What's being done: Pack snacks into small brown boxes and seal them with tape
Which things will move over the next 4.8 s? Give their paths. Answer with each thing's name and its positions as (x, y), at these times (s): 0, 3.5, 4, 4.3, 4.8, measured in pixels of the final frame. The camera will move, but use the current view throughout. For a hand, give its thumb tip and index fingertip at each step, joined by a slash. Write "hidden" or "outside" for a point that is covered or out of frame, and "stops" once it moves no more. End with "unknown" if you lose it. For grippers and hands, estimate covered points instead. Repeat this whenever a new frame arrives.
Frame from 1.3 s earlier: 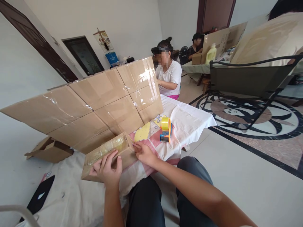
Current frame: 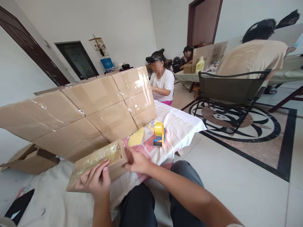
taped small brown cardboard box: (98, 166) (98, 166) (97, 166) (97, 163) (178, 114)
right hand: (125, 168)/(125, 146) (126, 155)/(126, 154) (130, 174)/(127, 140) (121, 177)/(123, 137) (177, 121)/(193, 108)

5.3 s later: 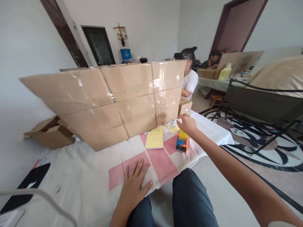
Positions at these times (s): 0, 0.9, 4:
small brown cardboard box with flaps: (51, 134) (46, 131) (92, 163)
left hand: (149, 180)/(149, 164) (55, 129)/(51, 133) (29, 142)/(19, 134)
right hand: (178, 120)/(178, 119) (103, 158)/(106, 159) (112, 169)/(119, 138)

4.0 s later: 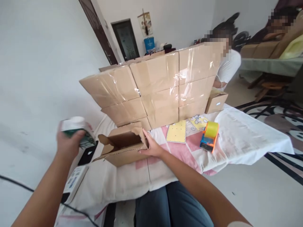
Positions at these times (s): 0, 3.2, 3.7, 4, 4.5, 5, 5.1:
small brown cardboard box with flaps: (124, 146) (154, 170) (167, 160) (167, 159) (166, 154) (172, 156) (172, 152)
green and white snack pack: (78, 131) hidden (166, 155) hidden hidden hidden hidden
left hand: (88, 126)/(82, 120) (157, 159)/(158, 155) (132, 146)/(131, 141) (132, 180)/(142, 152) (138, 149)/(135, 143) (154, 152)/(153, 146) (166, 157)/(159, 147)
right hand: (138, 154)/(143, 129) (174, 179)/(172, 138) (182, 167)/(182, 133) (184, 159)/(179, 143) (184, 147)/(178, 138) (183, 146)/(181, 142) (191, 140)/(188, 137)

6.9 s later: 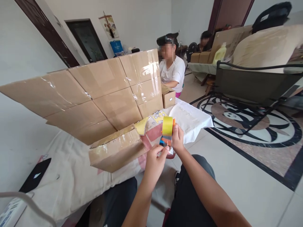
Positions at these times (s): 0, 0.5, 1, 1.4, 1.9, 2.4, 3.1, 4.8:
strip of clear tape: hidden (169, 155) (167, 154) (161, 157) (161, 156) (163, 159) (162, 157) hidden
left hand: (168, 148)/(170, 156) (170, 160)/(170, 170) (167, 161)/(169, 170) (161, 163)/(162, 175) (162, 161)/(162, 170) (163, 165)/(162, 152) (160, 166)/(164, 155) (156, 167)/(163, 167)
right hand: (177, 124)/(173, 132) (173, 121)/(173, 121) (174, 124)/(173, 121) (165, 128)/(167, 124) (168, 125)/(167, 122) (171, 126)/(169, 124) (168, 125)/(168, 124) (170, 123)/(168, 129)

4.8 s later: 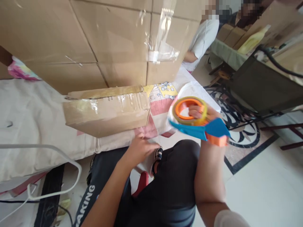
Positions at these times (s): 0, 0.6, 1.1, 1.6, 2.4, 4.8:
orange and blue tape dispenser: (196, 120) (180, 102) (178, 103) stops
strip of clear tape: hidden (127, 154) (94, 155) (80, 145) (81, 103) hidden
left hand: (158, 146)/(165, 147) (126, 145)/(133, 138) (97, 152)/(86, 131) (93, 147)/(66, 121) (94, 132)/(81, 114) (92, 125)/(82, 121)
right hand: (199, 102)/(190, 108) (187, 95)/(191, 99) (98, 139)/(108, 151) (63, 130)/(82, 128) (68, 81)/(83, 87) unknown

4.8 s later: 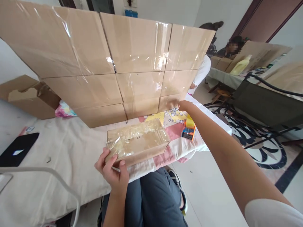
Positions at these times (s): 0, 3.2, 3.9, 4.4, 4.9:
small brown cardboard box with flaps: (137, 142) (123, 152) (122, 152) (124, 153) hidden
left hand: (123, 158)/(116, 156) (92, 161)/(87, 153) (92, 157)/(85, 157) (94, 162)/(89, 158) unknown

